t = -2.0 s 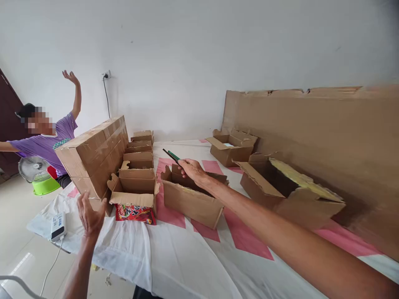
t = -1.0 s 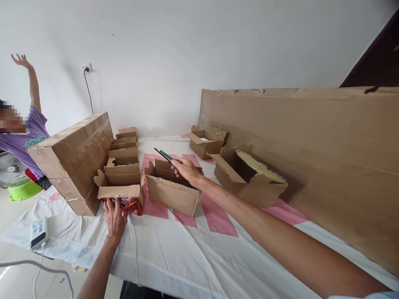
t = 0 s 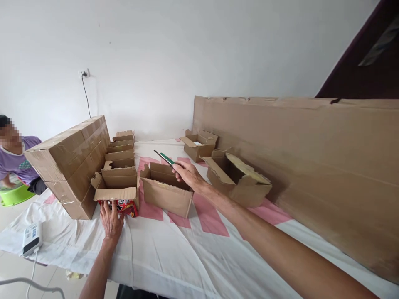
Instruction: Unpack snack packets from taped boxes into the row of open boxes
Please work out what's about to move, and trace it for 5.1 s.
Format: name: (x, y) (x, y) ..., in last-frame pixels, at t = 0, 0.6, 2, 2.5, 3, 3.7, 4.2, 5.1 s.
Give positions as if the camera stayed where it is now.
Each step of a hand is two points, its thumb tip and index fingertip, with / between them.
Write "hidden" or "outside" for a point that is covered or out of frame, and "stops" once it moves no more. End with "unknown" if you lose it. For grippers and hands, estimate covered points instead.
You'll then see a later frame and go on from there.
green utility knife: (168, 159) (192, 163) (174, 234) (172, 231) (175, 235) (180, 249) (181, 254) (169, 232)
right hand: (169, 165)/(171, 169) (195, 171)/(190, 168) (179, 246)/(181, 232) (177, 242)/(181, 229) (180, 246)/(182, 236) (187, 255)/(182, 246) (187, 259)/(184, 252) (171, 233)/(170, 232)

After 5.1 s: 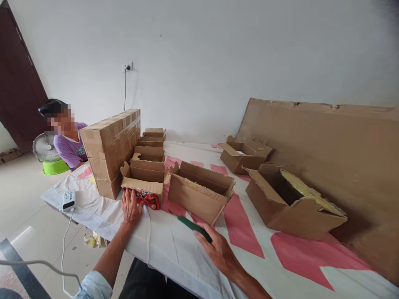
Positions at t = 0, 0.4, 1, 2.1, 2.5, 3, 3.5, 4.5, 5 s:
green utility knife: (192, 226) (164, 154) (168, 192) (185, 220) (188, 227) (189, 225) (189, 227) (197, 238) (198, 238)
cardboard box with yellow tape: hidden hidden hidden hidden hidden (91, 153) (91, 153) (91, 153) (111, 207)
left hand: (140, 201)/(134, 190) (138, 199)/(133, 189) (139, 199)/(133, 189) (173, 214)/(171, 210) (177, 209)/(172, 220) (180, 214)/(177, 220) (181, 216)/(178, 222) (132, 204)/(130, 202) (100, 191)/(91, 189)
right hand: (195, 226)/(193, 226) (163, 168)/(161, 171) (170, 196)/(169, 195) (189, 225)/(184, 239) (178, 222)/(176, 227) (181, 220)/(179, 229) (182, 220)/(182, 233) (201, 244)/(196, 238) (199, 242)/(196, 237)

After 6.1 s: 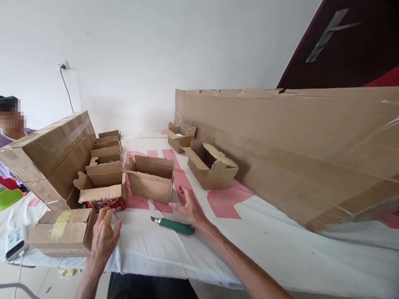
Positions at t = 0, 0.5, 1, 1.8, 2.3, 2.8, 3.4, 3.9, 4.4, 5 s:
empty open cardboard box: (150, 179) (149, 178) (154, 179) (162, 181) (172, 177) (170, 172) (170, 173) (171, 177) (172, 178) (173, 179)
red snack packet: (105, 203) (105, 203) (105, 203) (107, 204) (106, 204) (105, 201) (106, 201) (106, 201) (110, 183) (110, 170)
open cardboard box with torn flap: (102, 184) (102, 184) (102, 184) (102, 184) (102, 184) (102, 184) (102, 184) (103, 181) (107, 166) (108, 156)
small open cardboard box: (105, 157) (105, 157) (105, 157) (105, 157) (105, 157) (105, 157) (105, 157) (105, 157) (109, 146) (110, 141)
left hand: (117, 219)/(117, 211) (115, 216)/(114, 208) (116, 214)/(114, 206) (115, 213)/(111, 204) (117, 214)/(106, 201) (118, 211)/(104, 199) (117, 211)/(104, 200) (118, 213)/(107, 198) (121, 191)/(111, 180) (121, 176)/(114, 170)
right hand: (170, 203)/(176, 187) (162, 198)/(168, 173) unknown

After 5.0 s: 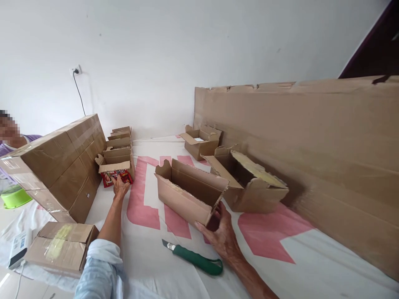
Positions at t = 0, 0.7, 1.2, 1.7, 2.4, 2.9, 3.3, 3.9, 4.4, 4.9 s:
green utility knife: (194, 258) (194, 258) (194, 258) (194, 258) (187, 257) (188, 261) (189, 266) (190, 259) (161, 248) (165, 248)
empty open cardboard box: (190, 194) (188, 194) (165, 194) (143, 194) (110, 184) (109, 188) (109, 192) stops
red snack packet: (117, 177) (116, 179) (108, 184) (108, 184) hidden hidden hidden hidden hidden hidden
cardboard box with yellow tape: (62, 248) (62, 248) (62, 248) (62, 248) (62, 248) (62, 248) (62, 248) (68, 255) (123, 269) (131, 271)
left hand: (128, 184)/(121, 177) (125, 185)/(120, 179) (144, 189)/(141, 172) (142, 200)/(145, 192) (105, 187)/(108, 187) (102, 194)/(107, 185) (65, 206)/(66, 213) (47, 233)/(51, 226) (92, 260)/(96, 239) (95, 269)/(100, 247)

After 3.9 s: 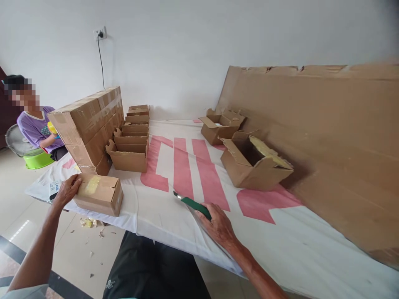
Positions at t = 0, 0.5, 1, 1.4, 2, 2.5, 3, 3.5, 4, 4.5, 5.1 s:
green utility knife: (195, 205) (179, 189) (183, 189) (181, 187) (152, 184) (152, 185) (150, 185) (148, 186) (142, 182) (177, 198) (210, 213)
cardboard box with yellow tape: (99, 194) (146, 202) (152, 204) (152, 202) (152, 204) (152, 205) (152, 204) (152, 204) (151, 203) stops
left hand: (80, 179)/(80, 176) (120, 196)/(119, 186) (122, 201)/(124, 191) (124, 195)/(125, 185) (132, 204)/(131, 192) (133, 206)/(131, 195) (133, 207)/(130, 198) (133, 207)/(130, 198) (135, 203)/(130, 195) (134, 203)/(129, 195) (130, 201)/(125, 193)
right hand: (197, 210)/(198, 208) (180, 195)/(177, 198) (184, 196)/(182, 200) (185, 192)/(182, 194) (157, 182)/(161, 192) (157, 182)/(163, 192) (155, 183)/(160, 191) (154, 183)/(158, 192) (149, 181)/(153, 187) unknown

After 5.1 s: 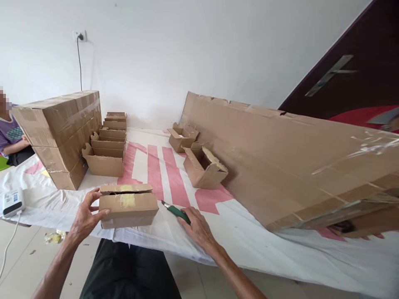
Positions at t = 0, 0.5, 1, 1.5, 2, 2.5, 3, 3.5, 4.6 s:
green and clear snack packet: hidden (128, 202) (128, 202) (128, 202) (128, 202) (128, 202) (125, 202) (127, 202) (121, 183)
left hand: (109, 208)/(103, 199) (110, 224)/(112, 226) (115, 220)/(114, 185) (117, 219)/(114, 183) (102, 195)/(109, 179) (114, 220)/(106, 192) (117, 221)/(107, 187) (115, 218)/(105, 187) (113, 199)/(106, 175)
right hand: (179, 216)/(178, 214) (170, 205)/(168, 201) (148, 217)/(147, 193) (143, 215)/(141, 187) (157, 189)/(148, 178) (157, 193)/(151, 194) (136, 197)/(138, 199) (136, 201)/(138, 205) (134, 170)/(140, 179)

